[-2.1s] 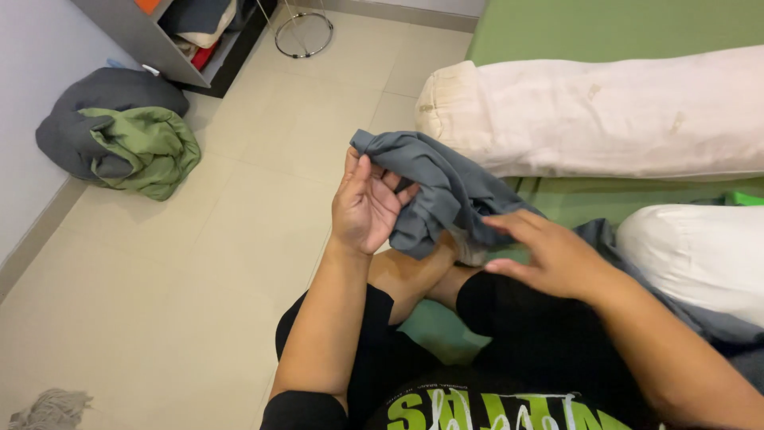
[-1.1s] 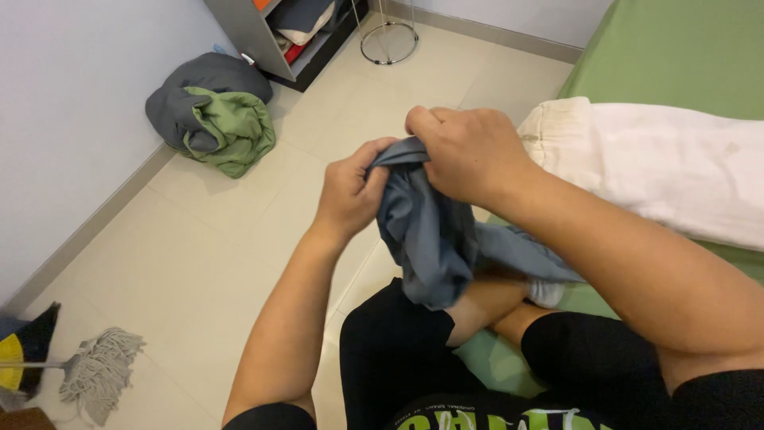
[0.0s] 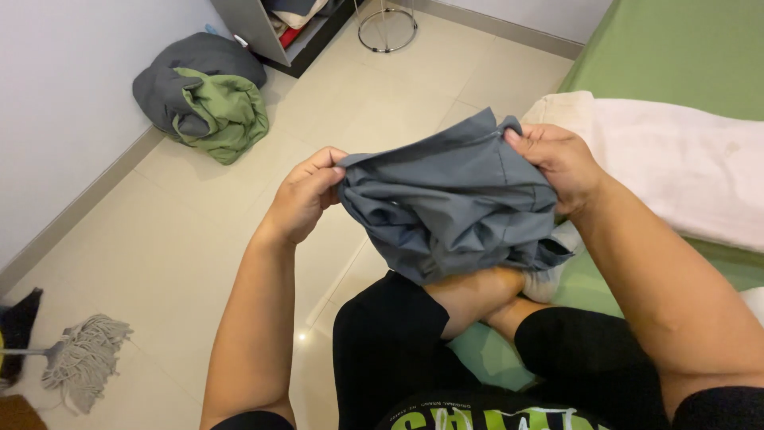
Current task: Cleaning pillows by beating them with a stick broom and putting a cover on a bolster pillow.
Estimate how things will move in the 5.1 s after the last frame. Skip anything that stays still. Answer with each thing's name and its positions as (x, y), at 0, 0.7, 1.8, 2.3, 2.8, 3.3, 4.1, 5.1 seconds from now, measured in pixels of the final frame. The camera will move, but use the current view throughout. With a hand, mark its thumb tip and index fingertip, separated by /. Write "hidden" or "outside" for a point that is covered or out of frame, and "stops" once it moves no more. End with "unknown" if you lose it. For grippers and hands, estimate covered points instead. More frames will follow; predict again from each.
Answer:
gray-blue bolster cover: (451, 201) (427, 227) (481, 251) (495, 269) (490, 240) (504, 266) (480, 251) (494, 256)
left hand: (342, 171)/(356, 172) (359, 215)/(381, 204) (448, 236)/(435, 192) (474, 262)/(467, 246) (444, 234)/(449, 237) (492, 266)/(492, 239) (440, 221)/(449, 203) (456, 251)/(457, 239)
right hand: (511, 135)/(491, 148) (502, 210)/(499, 192) (508, 248)/(498, 227) (525, 234)/(512, 220) (504, 254)/(525, 208) (528, 238)/(513, 228) (538, 253)/(538, 222) (552, 238)/(534, 211)

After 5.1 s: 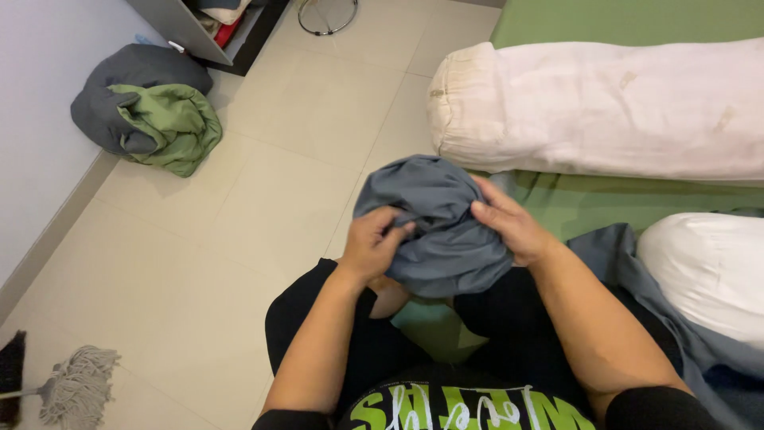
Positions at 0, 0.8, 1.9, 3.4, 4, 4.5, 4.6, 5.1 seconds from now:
gray-blue bolster cover: (436, 225) (416, 240) (405, 211) (369, 198) (346, 191) (349, 195) (341, 187) (346, 145)
left hand: (400, 224)/(400, 213) (366, 213)/(376, 220) (391, 206)/(378, 164) (310, 182)/(316, 163) (350, 202)/(349, 190) (278, 182)/(283, 170) (274, 172)/(275, 165) (217, 164)/(228, 146)
right hand: (484, 198)/(468, 174) (455, 220)/(458, 212) (421, 197)/(413, 166) (429, 201)/(435, 199) (351, 203)/(347, 182) (402, 151)/(397, 134) (403, 141)/(396, 123) (452, 62)/(448, 62)

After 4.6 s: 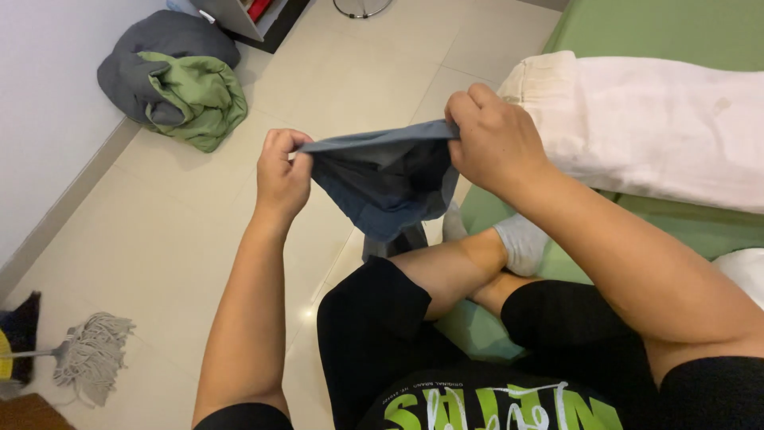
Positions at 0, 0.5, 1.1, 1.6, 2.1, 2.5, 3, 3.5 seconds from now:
gray-blue bolster cover: (384, 179) (391, 136) (379, 220) (372, 141) (394, 180) (431, 227) (444, 214) (427, 207)
white bolster pillow: (743, 275) (743, 275) (743, 275) (743, 275) (743, 275) (743, 275) outside outside
left hand: (313, 157)/(315, 149) (253, 142)/(265, 123) (290, 249)/(307, 244) (301, 233)/(316, 225) (293, 189)/(285, 168) (347, 210)/(355, 210) (392, 175)/(399, 172) (367, 163)/(377, 161)
right hand: (458, 137)/(455, 118) (518, 59)/(512, 58) (464, 186)/(442, 185) (473, 212)/(456, 210) (534, 161)/(522, 142) (548, 206)/(534, 197) outside outside

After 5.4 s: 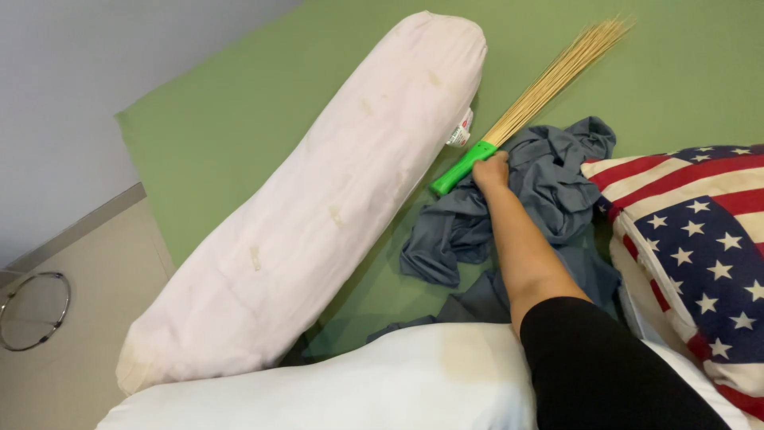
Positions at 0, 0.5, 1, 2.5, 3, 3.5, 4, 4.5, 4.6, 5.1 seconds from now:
gray-blue bolster cover: hidden hidden hidden outside outside outside outside outside (148, 421) outside
white bolster pillow: (418, 388) (418, 388) (418, 388) (418, 388) (418, 388) (418, 388) outside outside outside outside
stick broom with green handle: (531, 105) (559, 105) (562, 210) hidden hidden hidden hidden hidden hidden hidden
right hand: (475, 161)/(484, 152) (479, 161)/(485, 155) (572, 256)/(569, 244) outside outside outside outside (177, 420)/(189, 391) outside/(186, 421) outside/(95, 428)

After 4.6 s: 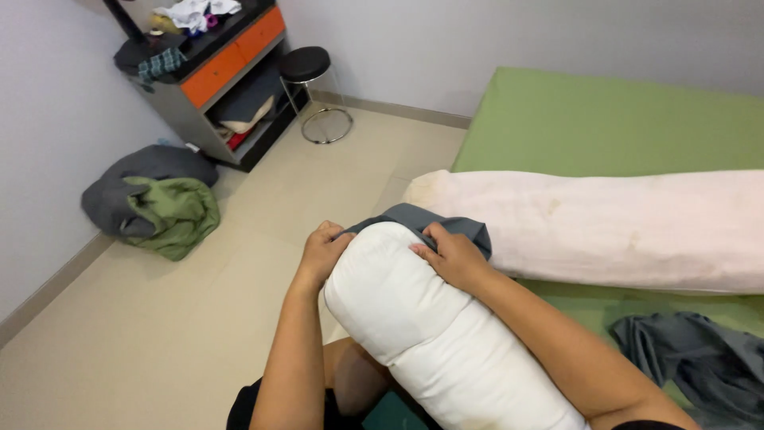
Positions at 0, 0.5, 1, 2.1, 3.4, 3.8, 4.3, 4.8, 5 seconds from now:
gray-blue bolster cover: (418, 219) (365, 226) (393, 232) (386, 235) (373, 247) (383, 264) (389, 252) (384, 215) (389, 209)
white bolster pillow: (454, 340) (463, 336) (470, 342) (474, 327) (486, 367) (507, 370) (525, 363) (497, 364) (504, 371)
left hand: (357, 233)/(357, 237) (361, 247)/(354, 248) (352, 248)/(354, 256) (360, 289)/(351, 278) (363, 285)/(366, 266) (395, 327)/(388, 314) (401, 339)/(389, 313) (383, 292)/(360, 261) (377, 285)/(376, 252)
right hand: (418, 245)/(431, 238) (403, 199)/(402, 196) (378, 288)/(371, 254) (442, 240)/(438, 226) (387, 290)/(383, 252) (440, 272)/(434, 260) (444, 275)/(455, 260) (412, 311)/(419, 259) (416, 290)/(448, 226)

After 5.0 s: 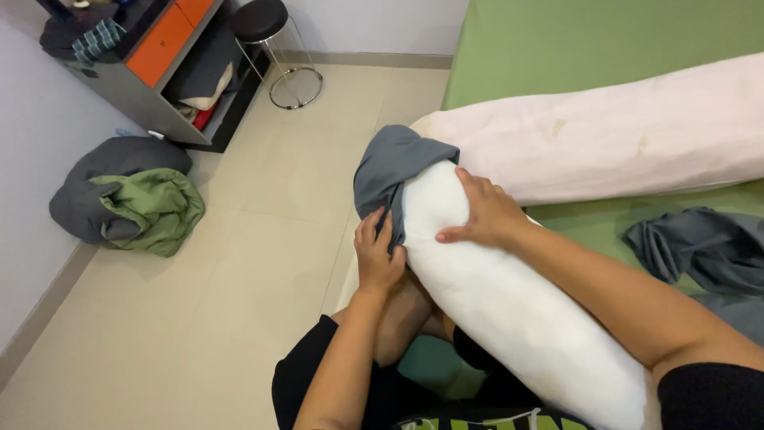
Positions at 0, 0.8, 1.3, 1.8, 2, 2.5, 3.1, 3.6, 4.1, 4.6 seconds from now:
gray-blue bolster cover: (392, 167) (366, 209) (342, 209) (390, 196) (392, 212) (394, 230) (379, 261) (367, 282) (381, 286) (363, 284)
white bolster pillow: (519, 305) (518, 310) (529, 313) (520, 312) (523, 314) (530, 320) (505, 324) (497, 327) (501, 344) (494, 332)
left hand: (393, 248)/(387, 215) (363, 174)/(363, 172) (395, 188)/(392, 189) (402, 233)/(387, 214) (433, 250)/(421, 251) (457, 283)/(450, 282) (350, 211)/(342, 219) (351, 220)/(340, 224) (407, 207)/(397, 207) (344, 228)/(333, 230)
right hand: (438, 245)/(458, 173) (454, 302)/(412, 257) (451, 302)/(410, 257) (442, 263)/(423, 222) (445, 247)/(441, 199) (437, 216)/(428, 204) (437, 251)/(428, 248) (430, 295)/(415, 288) (416, 292)/(407, 251) (412, 275)/(393, 224)

